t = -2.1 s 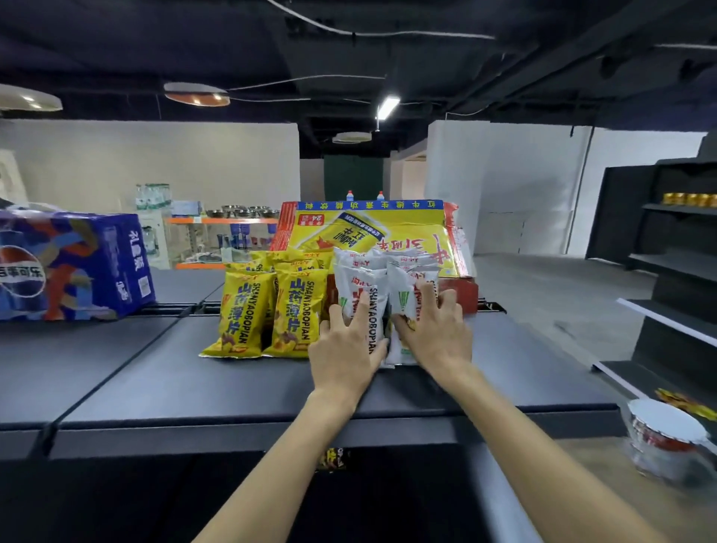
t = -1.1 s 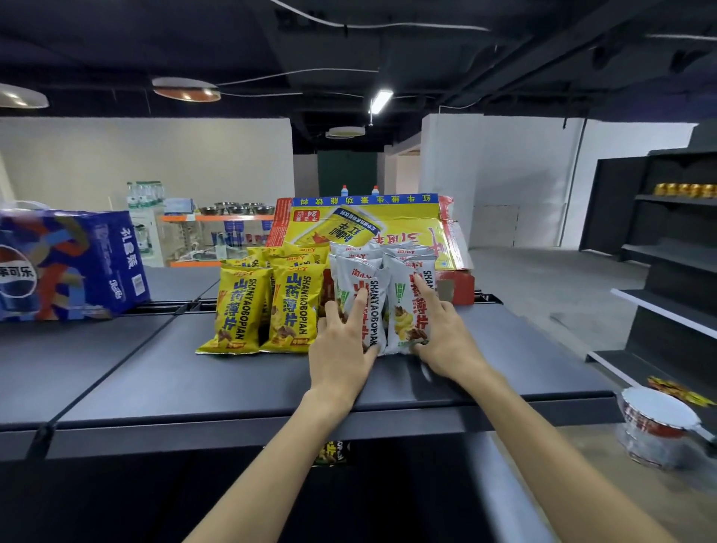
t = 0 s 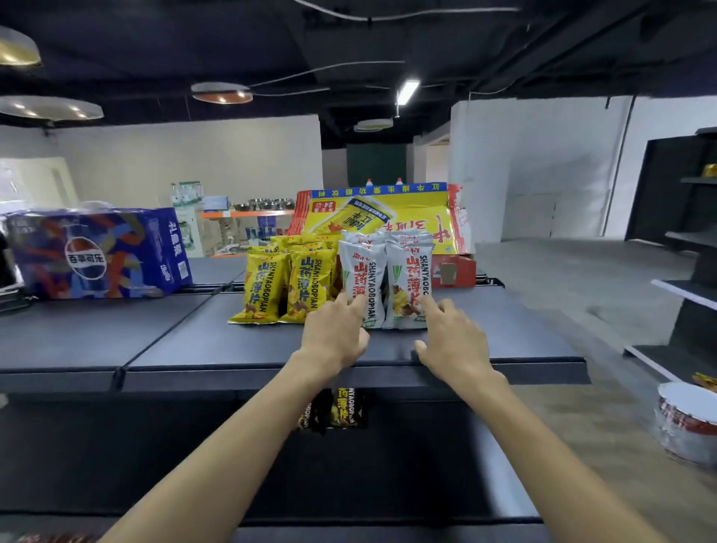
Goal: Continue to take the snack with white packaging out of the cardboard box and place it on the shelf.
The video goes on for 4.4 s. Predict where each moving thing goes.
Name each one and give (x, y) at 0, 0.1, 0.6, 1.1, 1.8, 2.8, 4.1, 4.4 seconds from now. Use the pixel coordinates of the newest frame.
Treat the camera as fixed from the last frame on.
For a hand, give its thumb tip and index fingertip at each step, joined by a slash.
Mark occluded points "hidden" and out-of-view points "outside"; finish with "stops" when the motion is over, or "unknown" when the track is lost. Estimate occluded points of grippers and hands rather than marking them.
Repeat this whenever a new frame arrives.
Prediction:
left hand: (362, 324)/(359, 305) (361, 331)/(355, 314) (409, 447)/(405, 443) (559, 541)/(556, 532) outside outside outside outside
right hand: (417, 338)/(421, 303) (405, 349)/(415, 318) (455, 516)/(466, 463) outside outside outside outside outside

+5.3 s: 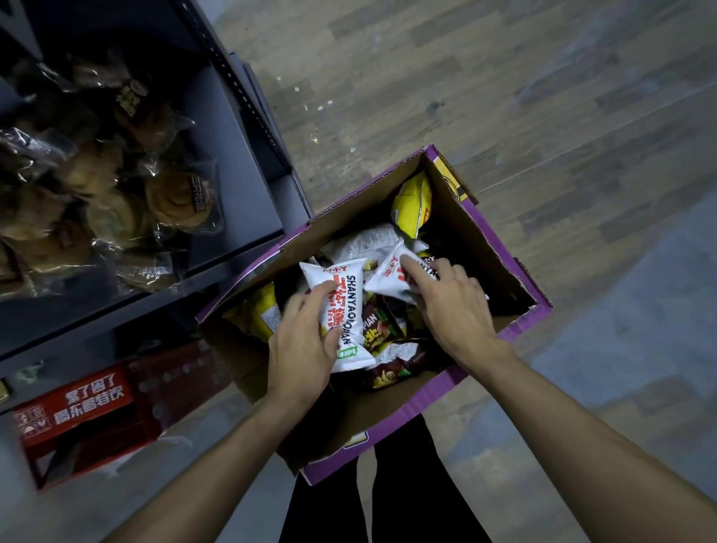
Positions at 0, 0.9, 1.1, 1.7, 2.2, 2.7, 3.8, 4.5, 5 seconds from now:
white snack bag: (339, 313) (347, 284) (344, 286) (303, 308) (159, 385) outside hidden hidden hidden
white snack bag: (406, 278) (409, 291) (409, 293) (396, 295) (261, 374) hidden hidden hidden hidden
left hand: (339, 326)/(331, 281) (367, 299)/(335, 260) (358, 299)/(333, 266) (306, 340)/(269, 284) (118, 446)/(15, 372) unknown
right hand: (422, 288)/(408, 253) (388, 307)/(412, 265) (395, 311)/(412, 268) (405, 311)/(416, 252) (267, 411)/(269, 329) unknown

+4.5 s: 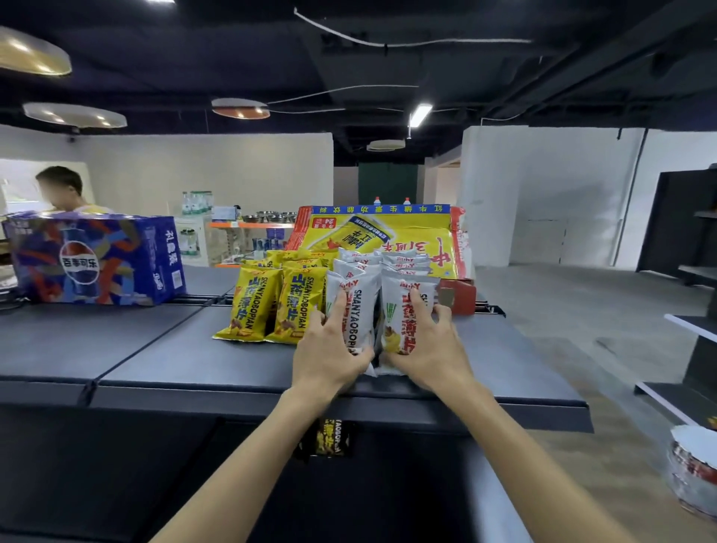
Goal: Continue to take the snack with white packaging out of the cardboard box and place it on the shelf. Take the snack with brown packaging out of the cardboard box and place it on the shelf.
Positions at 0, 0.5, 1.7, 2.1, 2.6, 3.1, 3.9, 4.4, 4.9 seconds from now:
left hand: (369, 339)/(342, 284) (368, 354)/(342, 291) (479, 451)/(465, 428) outside outside outside outside outside outside
right hand: (381, 352)/(414, 288) (379, 359)/(413, 290) (534, 446)/(541, 437) outside outside outside outside outside outside

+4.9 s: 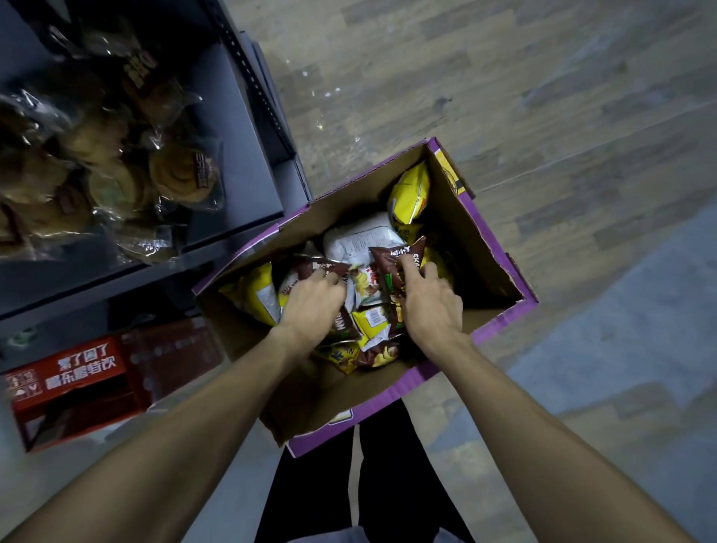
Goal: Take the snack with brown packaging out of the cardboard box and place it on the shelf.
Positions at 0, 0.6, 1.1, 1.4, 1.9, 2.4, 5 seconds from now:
brown snack bag: (326, 297) (327, 287) (335, 290) (334, 303) (290, 322) (124, 394) hidden
brown snack bag: (401, 278) (401, 272) (401, 274) (399, 274) (395, 295) (317, 343) hidden
left hand: (330, 297)/(338, 286) (337, 316)/(326, 267) (351, 318)/(331, 268) (333, 324)/(334, 277) (305, 358)/(273, 286) (113, 492)/(4, 387) unknown
right hand: (422, 296)/(407, 259) (401, 301)/(408, 246) (389, 308)/(409, 252) (395, 301)/(403, 266) (396, 345)/(398, 273) (316, 444)/(323, 314) unknown

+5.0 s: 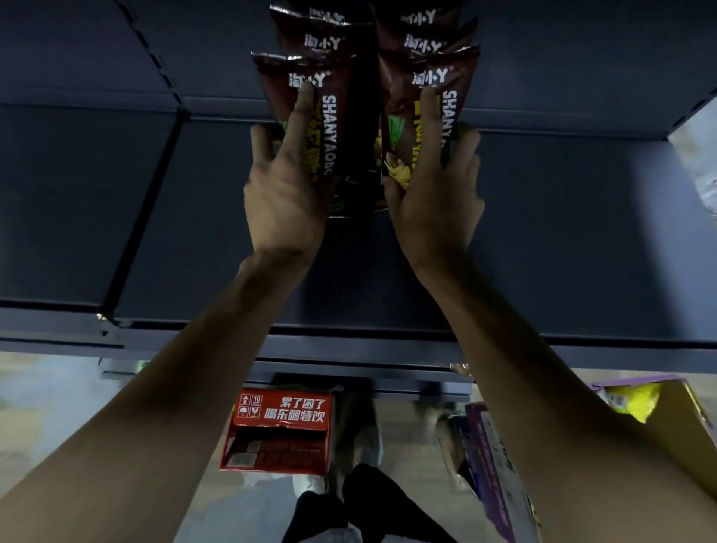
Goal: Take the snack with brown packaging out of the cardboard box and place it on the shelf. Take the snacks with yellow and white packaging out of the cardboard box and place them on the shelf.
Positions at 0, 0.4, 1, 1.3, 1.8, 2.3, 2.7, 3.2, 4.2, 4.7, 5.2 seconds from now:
brown snack bag: (310, 129) (316, 126) (318, 133) (320, 139) stops
brown snack bag: (423, 121) (417, 117) (416, 125) (418, 138) stops
yellow snack bag: (542, 492) (542, 492) (542, 492) (542, 492) (542, 492) (542, 492) (542, 492) (542, 492) (542, 492) (542, 492) (539, 476)
left hand: (338, 171)/(304, 81) (360, 154)/(302, 88) (349, 196)/(297, 100) (312, 254)/(317, 197) (483, 420)/(473, 405) outside outside outside (647, 531)/(634, 521) (610, 519)/(604, 514) (573, 497)/(538, 473)
right hand: (384, 180)/(432, 95) (380, 177)/(425, 92) (374, 204)/(429, 114) (385, 240)/(413, 194) (588, 473)/(627, 448) outside outside outside outside (687, 508)/(670, 479) (606, 474)/(603, 446)

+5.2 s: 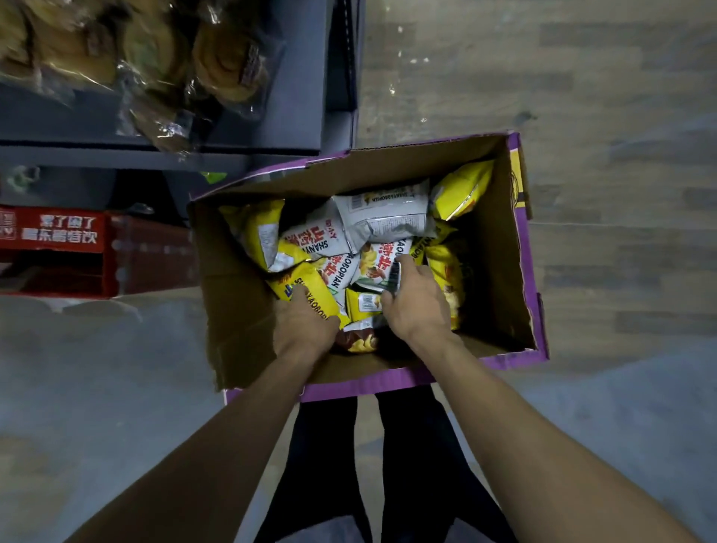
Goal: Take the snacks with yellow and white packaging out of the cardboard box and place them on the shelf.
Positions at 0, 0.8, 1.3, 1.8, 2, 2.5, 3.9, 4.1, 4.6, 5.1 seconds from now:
yellow snack bag: (309, 294) (310, 300) (349, 287) (329, 251) (327, 258) (328, 259) hidden hidden hidden hidden
white snack bag: (383, 265) (384, 262) (407, 257) (396, 240) (391, 237) (393, 235) hidden hidden hidden hidden
left hand: (336, 316)/(307, 291) (319, 306)/(289, 285) (357, 294)/(323, 252) (340, 263)/(314, 222) (345, 273)/(318, 230) (344, 274)/(317, 229) unknown
right hand: (385, 290)/(399, 258) (377, 267)/(408, 243) (394, 286)/(429, 252) (385, 285)/(405, 218) (378, 264)/(407, 211) (392, 261)/(408, 213) unknown

